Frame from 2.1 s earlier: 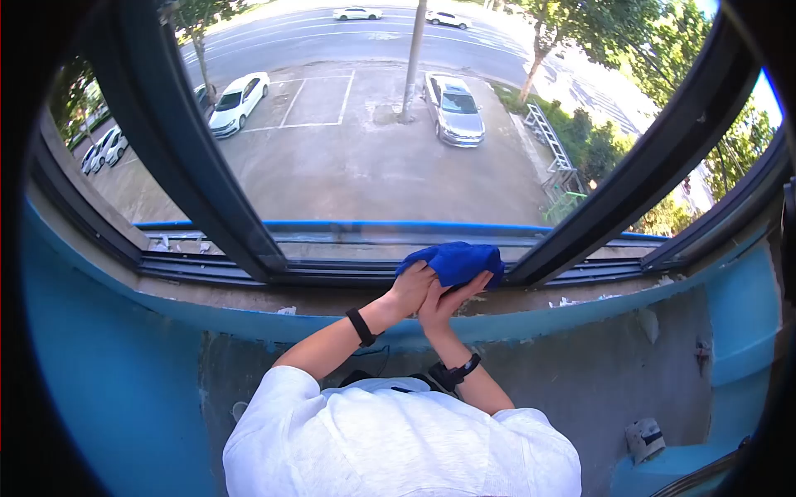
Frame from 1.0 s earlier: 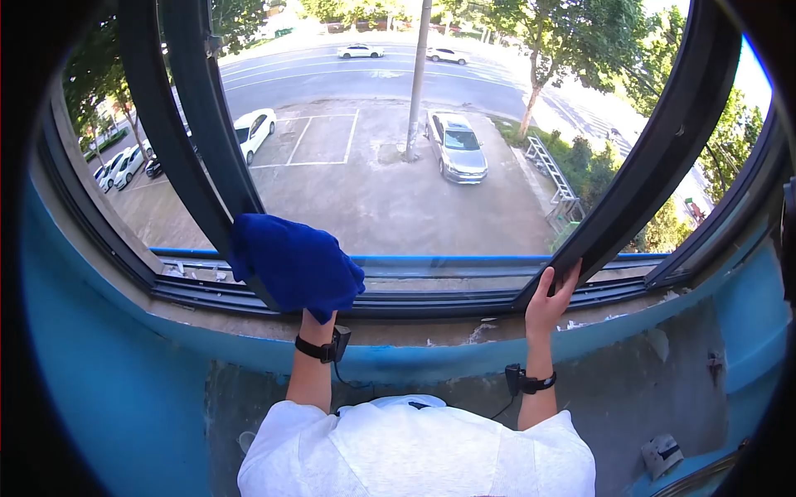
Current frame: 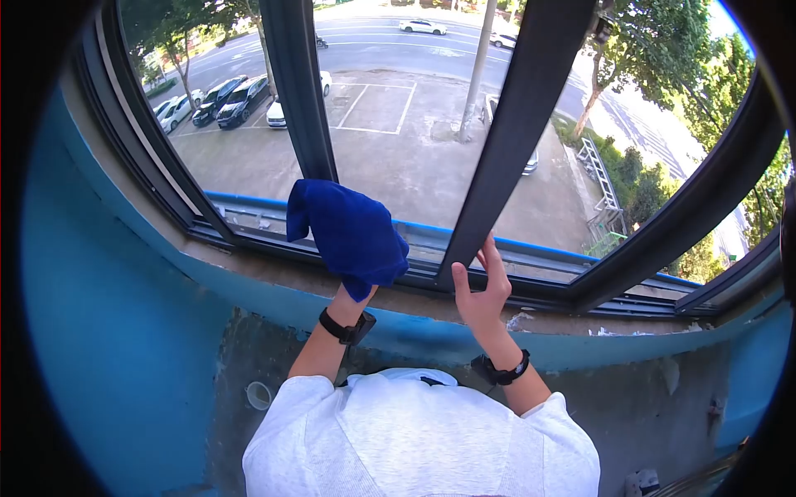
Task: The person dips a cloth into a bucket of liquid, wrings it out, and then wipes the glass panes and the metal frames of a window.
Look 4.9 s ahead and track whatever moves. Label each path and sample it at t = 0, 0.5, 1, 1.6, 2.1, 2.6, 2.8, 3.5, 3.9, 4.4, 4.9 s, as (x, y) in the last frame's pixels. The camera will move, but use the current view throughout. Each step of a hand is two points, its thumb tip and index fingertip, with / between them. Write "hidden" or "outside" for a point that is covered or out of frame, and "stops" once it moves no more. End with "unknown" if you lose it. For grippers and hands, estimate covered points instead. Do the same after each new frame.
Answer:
blue cloth: (348, 234) (332, 239) (305, 245) (318, 213) (590, 162) (588, 244) (558, 223) (410, 198) (484, 243) (601, 174) (413, 113)
sliding window sash with metal latch: (330, 118) (232, 128) (201, 128) (210, 58) stops
left hand: (363, 234)/(380, 222) (340, 239)/(359, 225) (315, 231)/(335, 216) (327, 233)/(350, 221) (602, 189)/(625, 174) (583, 272)/(604, 257) (554, 243)/(576, 218) (419, 219)/(398, 188) (495, 259)/(478, 233) (613, 210)/(624, 176) (446, 103)/(416, 58)
right hand: (455, 262)/(490, 231) (375, 259)/(402, 212) (329, 261)/(354, 206) (369, 295)/(375, 283) (602, 271)/(601, 257) (586, 287)/(590, 276) (549, 269)/(583, 249) (386, 229)/(433, 198) (478, 269)/(516, 245) (598, 207)/(652, 195) (356, 148)/(389, 98)

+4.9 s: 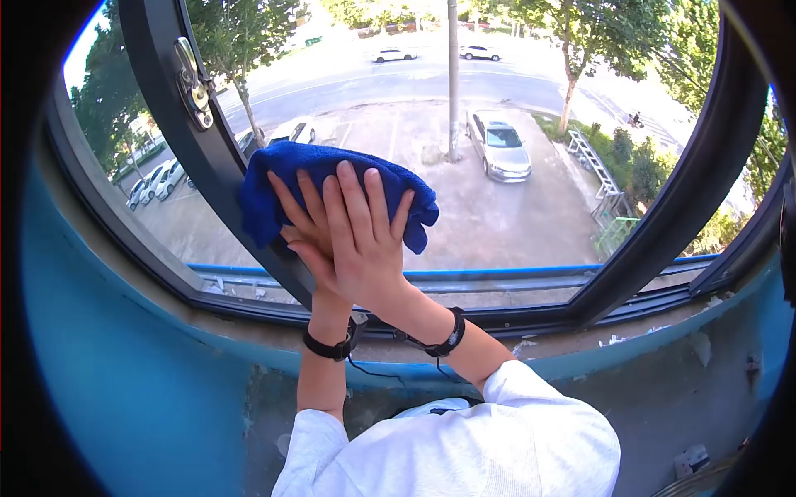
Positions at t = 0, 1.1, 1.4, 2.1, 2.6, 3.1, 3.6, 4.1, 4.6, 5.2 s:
blue cloth: (338, 193) (458, 171) (322, 187) (630, 200) (373, 177) (507, 175) (600, 194) (332, 210) (564, 188) (451, 189)
left hand: (370, 172)/(329, 131) (458, 189)/(445, 149) (357, 202)/(332, 159) (637, 226)/(634, 181) (556, 210)/(555, 167) (560, 205)/(565, 168) (612, 222)/(619, 181) (380, 247)/(377, 205) (573, 230)/(574, 193) (497, 225)/(492, 170)
right hand: (295, 238)/(309, 185) (445, 211)/(475, 165) (281, 237)/(278, 197) (627, 227)/(665, 196) (341, 227)/(367, 168) (498, 219)/(548, 167) (605, 222)/(643, 192) (300, 256)/(290, 215) (562, 222)/(618, 182) (402, 236)/(428, 181)

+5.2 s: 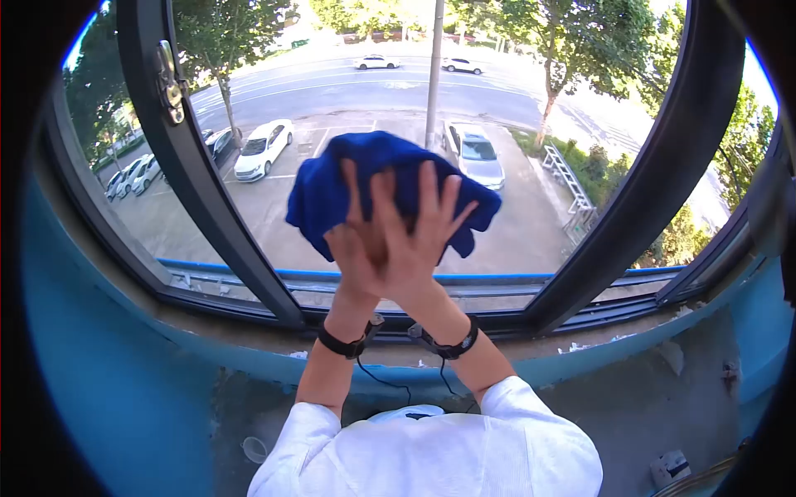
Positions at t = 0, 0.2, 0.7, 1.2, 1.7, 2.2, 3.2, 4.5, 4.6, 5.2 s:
blue cloth: (388, 189) (284, 213) (537, 190) (457, 178) (350, 231) (514, 278) (513, 265) (498, 145) (500, 125) (434, 249)
left hand: (432, 224)/(427, 171) (336, 242)/(330, 193) (545, 217)/(556, 179) (481, 224)/(489, 180) (378, 246)/(347, 212) (524, 293)/(532, 275) (520, 285)/(526, 265) (517, 181)/(524, 133) (522, 168)/(535, 110) (451, 277)/(454, 250)
right hand: (343, 232)/(367, 181) (244, 264)/(241, 220) (535, 222)/(590, 182) (428, 209)/(484, 162) (345, 295)/(367, 249) (484, 325)/(535, 295) (482, 306)/(536, 276) (449, 223)/(537, 145) (453, 218)/(554, 122) (414, 313)/(470, 263)

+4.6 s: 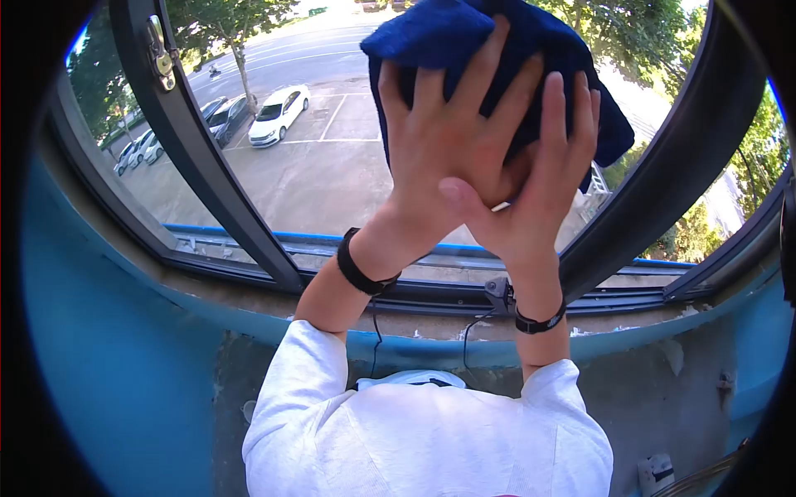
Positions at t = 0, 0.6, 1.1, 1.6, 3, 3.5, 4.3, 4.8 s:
blue cloth: (495, 81) (431, 215) (398, 199) (277, 91) (362, 252) (286, 80) (329, 95) (385, 249)
left hand: (522, 131)/(537, 68) (448, 246)/(451, 218) (410, 235)/(412, 201) (302, 118)/(294, 67) (366, 266)/(369, 246) (314, 105)/(300, 53) (369, 123)/(359, 67) (390, 265)/(394, 244)
right hand: (439, 181)/(555, 79) (408, 282)/(468, 233) (362, 261)/(412, 207) (251, 170)/(288, 86) (342, 286)/(368, 255) (259, 148)/(290, 67) (323, 149)/(369, 73) (380, 272)/(404, 248)

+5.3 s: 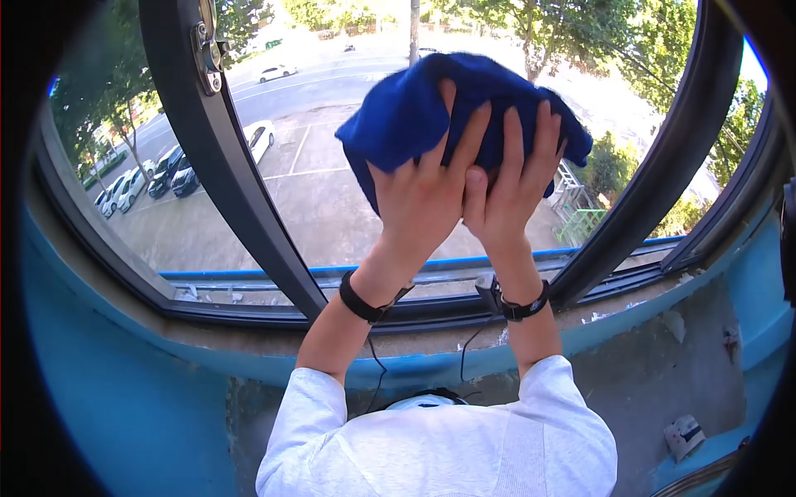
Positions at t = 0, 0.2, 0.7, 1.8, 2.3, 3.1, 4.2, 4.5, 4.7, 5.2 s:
blue cloth: (460, 122) (448, 208) (521, 197) (597, 168) (535, 261) (438, 278) (305, 363) (280, 354) (273, 350) (305, 350)
dark-framed sliding window sash: (448, 143) (448, 143) (448, 143) (448, 143) (448, 143) (449, 124) (196, 163) (170, 170) (162, 178) (534, 216)
left hand: (470, 158)/(482, 113) (450, 231)/(465, 202) (521, 219)/(535, 190) (592, 191)/(601, 162) (535, 277)/(539, 258) (454, 280)/(436, 262) (315, 345)/(280, 332) (292, 338)/(261, 321) (295, 342)/(263, 322) (307, 323)/(292, 303)
right hand: (476, 167)/(509, 110) (453, 241)/(482, 203) (533, 228)/(554, 189) (602, 194)/(621, 163) (570, 274)/(592, 254) (546, 245)/(606, 218) (360, 314)/(378, 252) (326, 317)/(337, 256) (313, 314)/(319, 260) (364, 334)/(357, 300)

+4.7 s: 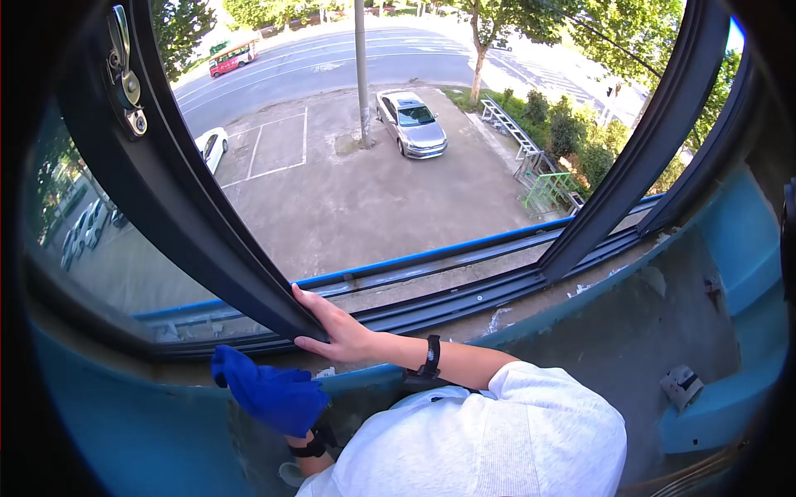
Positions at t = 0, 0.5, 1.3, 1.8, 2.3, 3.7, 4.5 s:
blue cloth: (270, 391) (304, 388) (639, 357) (651, 322) (668, 287) (678, 250) (690, 235)
dark-framed sliding window sash: (112, 234) (518, 206) (518, 206) (518, 206) (518, 206) hidden hidden
left hand: (290, 379)/(252, 365) (299, 360)/(279, 341) (657, 347)/(663, 334) (650, 316)/(650, 312) (657, 277)/(657, 280) (679, 256)/(670, 243) (690, 238)/(685, 229)
right hand: (301, 342)/(295, 285) (357, 354)/(343, 318) (653, 356)/(638, 345) (668, 328)/(660, 325) (688, 289)/(681, 286) (684, 248)/(676, 241) (693, 232)/(689, 225)

